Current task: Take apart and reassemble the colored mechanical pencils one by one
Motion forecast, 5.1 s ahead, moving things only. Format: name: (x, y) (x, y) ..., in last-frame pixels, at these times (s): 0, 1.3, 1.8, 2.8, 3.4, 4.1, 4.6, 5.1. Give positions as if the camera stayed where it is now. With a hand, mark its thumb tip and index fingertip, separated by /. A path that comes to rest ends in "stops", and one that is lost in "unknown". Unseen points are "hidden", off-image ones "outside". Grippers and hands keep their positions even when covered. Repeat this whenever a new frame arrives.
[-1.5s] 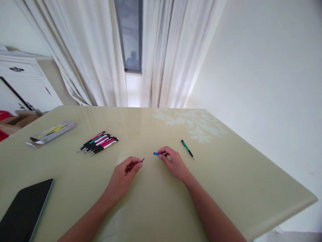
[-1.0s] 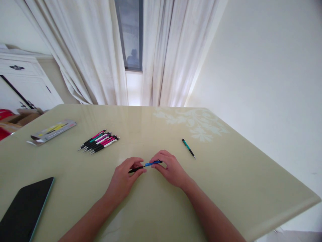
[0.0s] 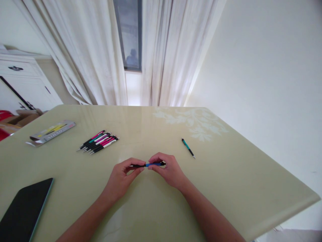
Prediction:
blue mechanical pencil: (148, 165) (147, 165) (149, 168) (151, 164) (152, 163) (154, 163) (155, 164) (154, 160)
right hand: (148, 167)/(149, 164) (150, 166)/(148, 165) (149, 165)/(152, 176) (152, 161)/(153, 171) (153, 160)/(155, 170) (153, 158)/(155, 162) (157, 155)/(160, 147) (158, 152)/(158, 148)

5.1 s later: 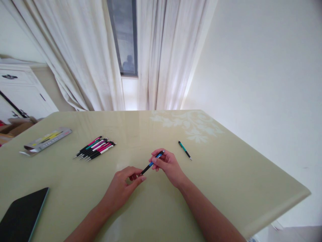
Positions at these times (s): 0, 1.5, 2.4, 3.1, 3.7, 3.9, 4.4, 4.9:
blue mechanical pencil: (151, 164) (191, 151) stops
white mechanical pencil: (102, 152) (144, 167) (145, 171) (145, 173) (145, 173) (146, 173) (150, 168) (164, 148)
black pencil grip section with metal tip: hidden (139, 167) (141, 172) (139, 174) (140, 174) (141, 173) (133, 169) (126, 166)
thin dark pencil refill: hidden hidden hidden hidden hidden hidden (139, 168) (135, 163)
left hand: (144, 174)/(144, 172) (135, 166)/(137, 165) (137, 171)/(136, 180) (140, 175)/(139, 175) (140, 175)/(140, 175) (140, 175)/(140, 175) (135, 168)/(138, 171) (132, 164)/(133, 166)
right hand: (155, 155)/(155, 151) (147, 169)/(146, 167) (148, 174)/(150, 175) (148, 176)/(149, 177) (148, 175)/(149, 177) (149, 175)/(150, 177) (151, 171)/(152, 172) (167, 148)/(160, 152)

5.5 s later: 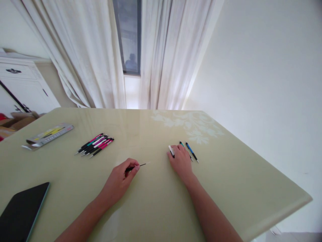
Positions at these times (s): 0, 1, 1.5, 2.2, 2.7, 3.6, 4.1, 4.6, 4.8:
black pencil grip section with metal tip: (129, 169) (135, 169) (137, 172) (135, 168) (137, 173) (161, 152) stops
thin dark pencil refill: (142, 165) (147, 159) (147, 160) (147, 160) (147, 160) (147, 160) (147, 160) (141, 160) (139, 160)
left hand: (139, 166)/(138, 169) (139, 170)/(144, 165) (140, 172)/(144, 171) (139, 168)/(141, 167) (144, 173)/(143, 170) (140, 171)/(142, 163) (143, 175)/(149, 172) (143, 177)/(145, 181) (137, 167)/(139, 166)
right hand: (168, 152)/(168, 149) (146, 166)/(147, 168) (142, 173)/(140, 174) (153, 160)/(151, 160) (148, 163)/(148, 164) (165, 155)/(165, 156) (161, 155)/(161, 155) (156, 159)/(155, 160) (152, 161)/(150, 159)

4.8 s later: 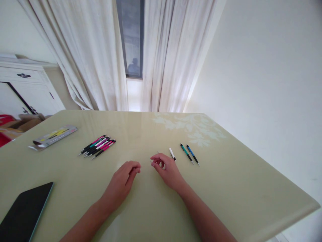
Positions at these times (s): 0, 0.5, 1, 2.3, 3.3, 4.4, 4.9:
white mechanical pencil: (172, 154) (172, 154) (172, 154) (172, 154) (172, 154) (171, 153) (161, 160)
black pencil grip section with metal tip: (159, 154) (159, 154) (159, 154) (141, 172) (142, 172) (141, 168) (141, 168)
thin dark pencil refill: (139, 162) (133, 161) (139, 166) (151, 167) (150, 163) stops
tiny metal spring: (151, 161) (147, 165) (146, 168) hidden hidden hidden hidden
left hand: (138, 169)/(140, 168) (128, 157)/(128, 158) (136, 163)/(138, 165) (142, 174)/(145, 172) (144, 174)/(145, 173) (142, 171)/(142, 170) (141, 172)/(142, 170)
right hand: (153, 163)/(151, 161) (150, 167)/(147, 167) (148, 169)/(145, 168) (148, 168)/(147, 168) (147, 168)/(147, 167) (173, 156)/(168, 153) (161, 160)/(154, 157)

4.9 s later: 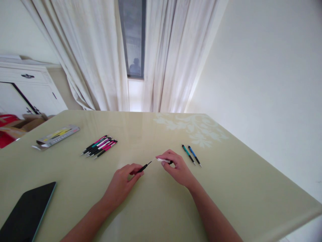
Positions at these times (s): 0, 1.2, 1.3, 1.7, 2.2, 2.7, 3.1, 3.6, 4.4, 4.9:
white mechanical pencil: (164, 161) (163, 161) (160, 164) (161, 163) (155, 169) (152, 171) stops
right hand: (162, 161)/(156, 158) (164, 163)/(155, 158) (162, 166)/(152, 161) (162, 165)/(154, 161) (157, 170)/(149, 167) (150, 173)/(146, 173) (150, 174)/(146, 175) (149, 174)/(148, 182) (151, 173)/(150, 178) (149, 173)/(148, 179)

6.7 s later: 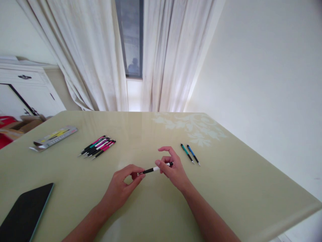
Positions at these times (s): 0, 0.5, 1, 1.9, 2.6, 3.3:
white mechanical pencil: (156, 169) (173, 146) (206, 142) (199, 154) stops
black pencil grip section with metal tip: (148, 171) (165, 145) (198, 145) (204, 159) stops
pink mechanical pencil: (102, 148) (102, 148) (105, 148) (146, 169) (147, 170) (145, 172)
left hand: (143, 176)/(144, 174) (125, 161)/(126, 154) (104, 156)/(104, 155) (139, 171)/(141, 169) (138, 170)/(137, 176) (141, 174)/(140, 174)
right hand: (155, 161)/(158, 153) (176, 145)/(174, 145) (208, 139)/(205, 142) (148, 169)/(144, 174) (149, 169)/(145, 173) (147, 172)/(144, 174)

